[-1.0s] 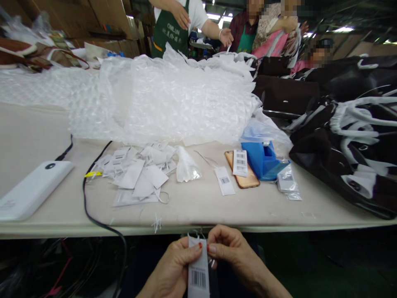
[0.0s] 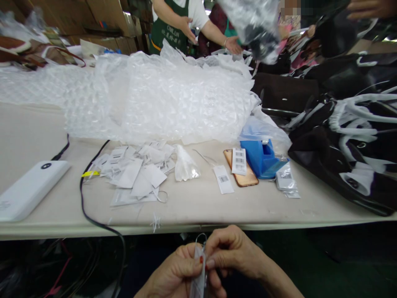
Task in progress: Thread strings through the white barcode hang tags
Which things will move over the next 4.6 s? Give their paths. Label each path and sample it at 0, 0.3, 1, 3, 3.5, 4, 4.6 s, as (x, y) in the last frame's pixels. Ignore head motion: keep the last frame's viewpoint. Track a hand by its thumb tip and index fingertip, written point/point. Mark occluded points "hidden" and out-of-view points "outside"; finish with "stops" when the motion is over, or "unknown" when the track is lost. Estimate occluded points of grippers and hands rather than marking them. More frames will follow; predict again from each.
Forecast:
white barcode hang tag with string: (198, 272) (197, 271) (199, 268) hidden hidden (217, 264) (215, 273)
left hand: (207, 265)/(213, 268) (207, 257)/(206, 261) (210, 251)/(206, 257) unknown
right hand: (205, 264)/(206, 262) (205, 262)/(206, 260) (216, 234)/(214, 243) (289, 161)/(285, 166) (278, 177)/(278, 183) (242, 263)/(244, 270) (230, 262)/(234, 265)

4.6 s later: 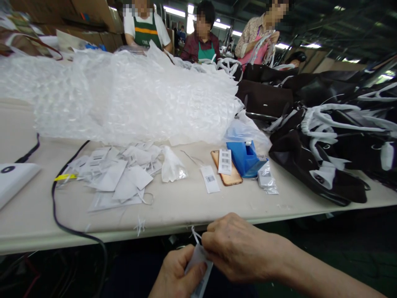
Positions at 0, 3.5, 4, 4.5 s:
white barcode hang tag with string: (199, 270) hidden (186, 250) (188, 249)

